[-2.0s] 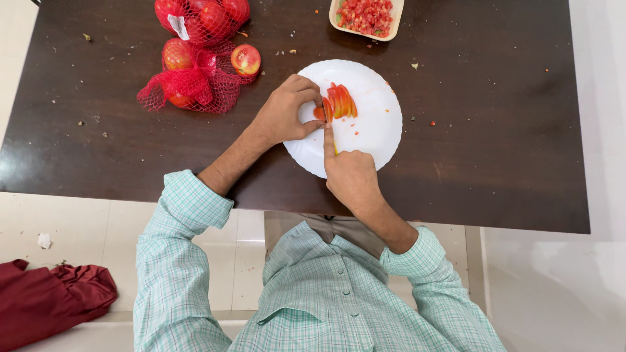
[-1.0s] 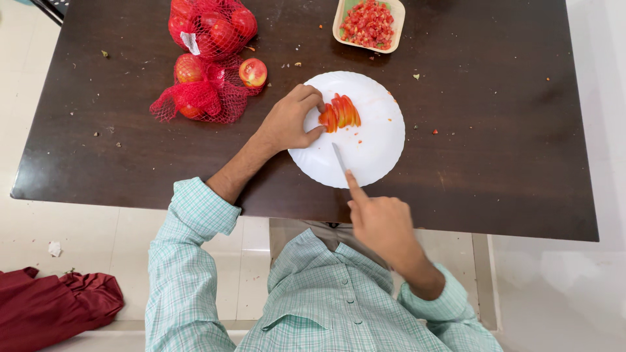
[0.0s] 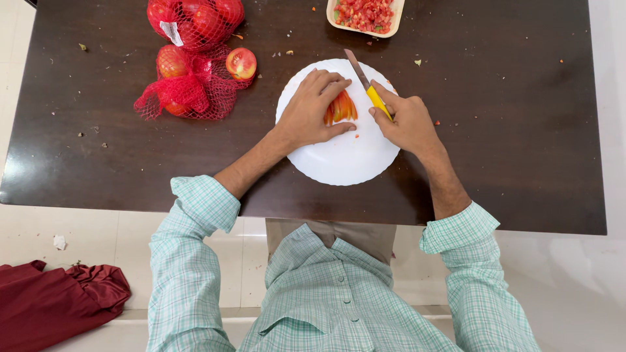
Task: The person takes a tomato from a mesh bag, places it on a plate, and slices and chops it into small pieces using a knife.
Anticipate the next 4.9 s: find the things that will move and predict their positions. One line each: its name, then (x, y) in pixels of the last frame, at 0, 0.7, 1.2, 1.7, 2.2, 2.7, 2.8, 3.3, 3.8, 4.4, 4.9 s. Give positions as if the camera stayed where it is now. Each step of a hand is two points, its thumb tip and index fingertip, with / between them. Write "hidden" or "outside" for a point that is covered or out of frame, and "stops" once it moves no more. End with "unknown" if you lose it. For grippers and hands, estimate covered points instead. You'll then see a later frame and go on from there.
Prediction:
yellow-handled knife: (370, 88) (367, 89) (367, 90) (369, 91) (387, 118) (393, 124) (395, 121) (391, 124) (366, 136) (368, 133) (363, 134)
left hand: (351, 130)/(348, 84) (348, 122)/(348, 96) (337, 122)/(349, 93) (337, 120)/(348, 79) (334, 119)/(345, 80) (342, 118)/(346, 94) (344, 113)/(346, 98) (349, 108)/(350, 102) stops
right hand: (373, 112)/(374, 81) (370, 113)/(371, 82) (372, 114)/(371, 81) (374, 114)/(373, 85) (407, 138)/(387, 109) (412, 139)/(392, 118) (414, 138)/(396, 115) (393, 146)/(396, 114) (371, 162)/(369, 130) (374, 158)/(372, 127) (368, 157)/(366, 127)

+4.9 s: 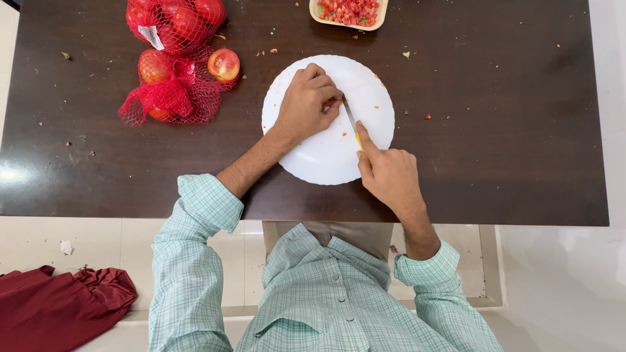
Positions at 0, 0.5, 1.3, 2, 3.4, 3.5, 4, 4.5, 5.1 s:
yellow-handled knife: (356, 132) (363, 144) (355, 135) (360, 143) (356, 137) (354, 137) (347, 134) (360, 136) (350, 136)
right hand: (362, 155)/(359, 124) (369, 169)/(366, 138) (358, 157)/(357, 126) (365, 166)/(364, 135) (359, 160)/(361, 129) (357, 161)/(359, 129) (349, 156)/(353, 123) (361, 158)/(364, 126) (352, 159)/(354, 127)

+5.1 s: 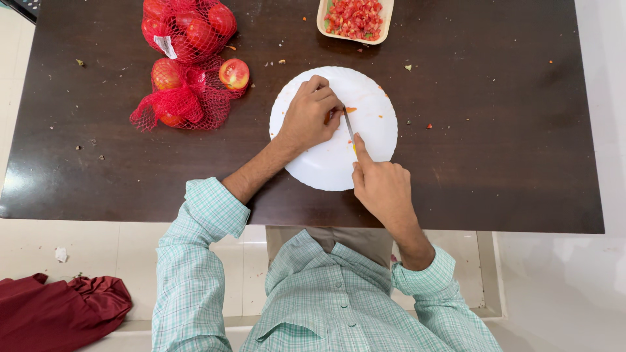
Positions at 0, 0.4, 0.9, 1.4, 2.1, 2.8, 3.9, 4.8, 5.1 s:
yellow-handled knife: (354, 144) (356, 148) (358, 143) (352, 142) (360, 144) (353, 146) (355, 149) (404, 118) (401, 122)
left hand: (338, 116)/(340, 111) (339, 110)/(339, 106) (338, 113)/(338, 111) (336, 112)/(337, 110) (338, 114)/(336, 111) (337, 113)/(337, 109) (335, 111)/(334, 109) (347, 116)/(349, 103) (350, 116)/(352, 104)
right hand: (356, 166)/(358, 135) (360, 173)/(362, 142) (359, 165)/(361, 135) (355, 165)/(357, 134) (361, 164)/(364, 135) (357, 170)/(358, 139) (358, 173)/(360, 143) (416, 126)/(410, 112) (413, 130)/(407, 114)

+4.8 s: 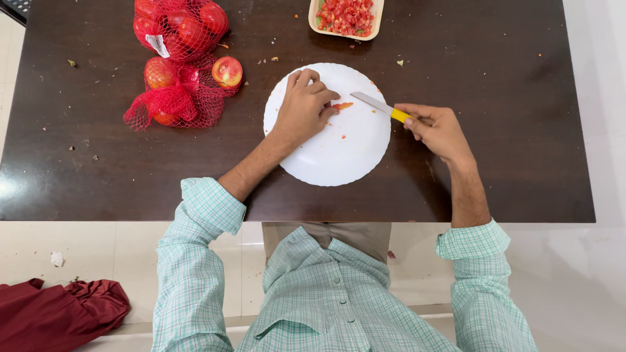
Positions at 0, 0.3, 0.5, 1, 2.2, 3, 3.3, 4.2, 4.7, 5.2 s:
yellow-handled knife: (392, 112) (390, 117) (384, 118) (380, 122) (367, 130) (376, 115) (370, 123) (383, 108) (383, 112) (367, 115)
right hand: (405, 120)/(398, 107) (402, 124)/(395, 109) (396, 125)/(389, 110) (393, 134)/(386, 115) (376, 146)/(371, 124) (387, 129)/(382, 112) (382, 135)/(375, 117) (395, 121)/(390, 107) (388, 126)/(388, 103) (375, 132)/(370, 105)

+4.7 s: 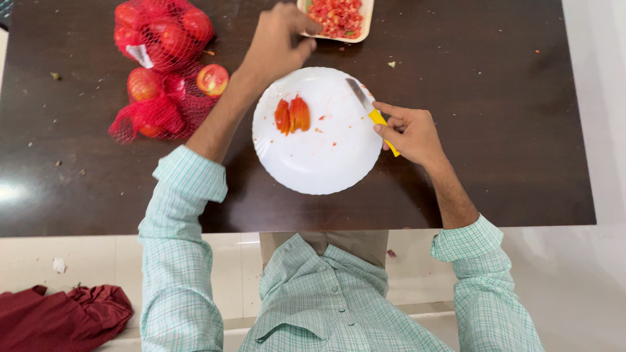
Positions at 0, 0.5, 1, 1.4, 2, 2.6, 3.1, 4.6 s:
yellow-handled knife: (373, 113) (356, 117) (346, 135) (346, 142) (352, 141) (362, 125) (357, 129) (355, 133)
sliced tomato half: (292, 114) (295, 111) (295, 112) (294, 113) (304, 110) (289, 110) (278, 109) (278, 109)
left hand: (309, 44)/(315, 30) (306, 133)/(310, 85) (303, 127)/(306, 94) (302, 127)/(305, 94) (312, 126)/(313, 84) (329, 116)/(327, 104) (332, 115)/(327, 106) (335, 115)/(331, 108)
right hand: (377, 128)/(377, 104) (365, 134)/(358, 107) (358, 151)/(347, 130) (359, 157)/(344, 131) (363, 157)/(348, 130) (368, 145)/(361, 113) (363, 150)/(354, 117) (365, 154)/(351, 123)

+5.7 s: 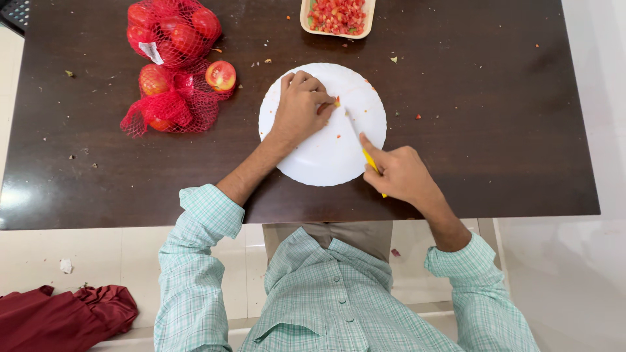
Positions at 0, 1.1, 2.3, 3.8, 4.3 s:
yellow-handled knife: (364, 148) (349, 137) (352, 134) (338, 139) (339, 137)
orange-red tomato slice: (334, 103) (329, 106) (332, 107) (325, 105) (318, 104)
left hand: (331, 108)/(331, 103) (324, 109)/(326, 105) (326, 107)/(323, 105) (317, 104)/(314, 104) (314, 109)/(312, 105)
right hand: (369, 167)/(359, 135) (353, 154)/(347, 124) (355, 152)/(351, 123) (341, 156)/(335, 128) (342, 156)/(338, 127)

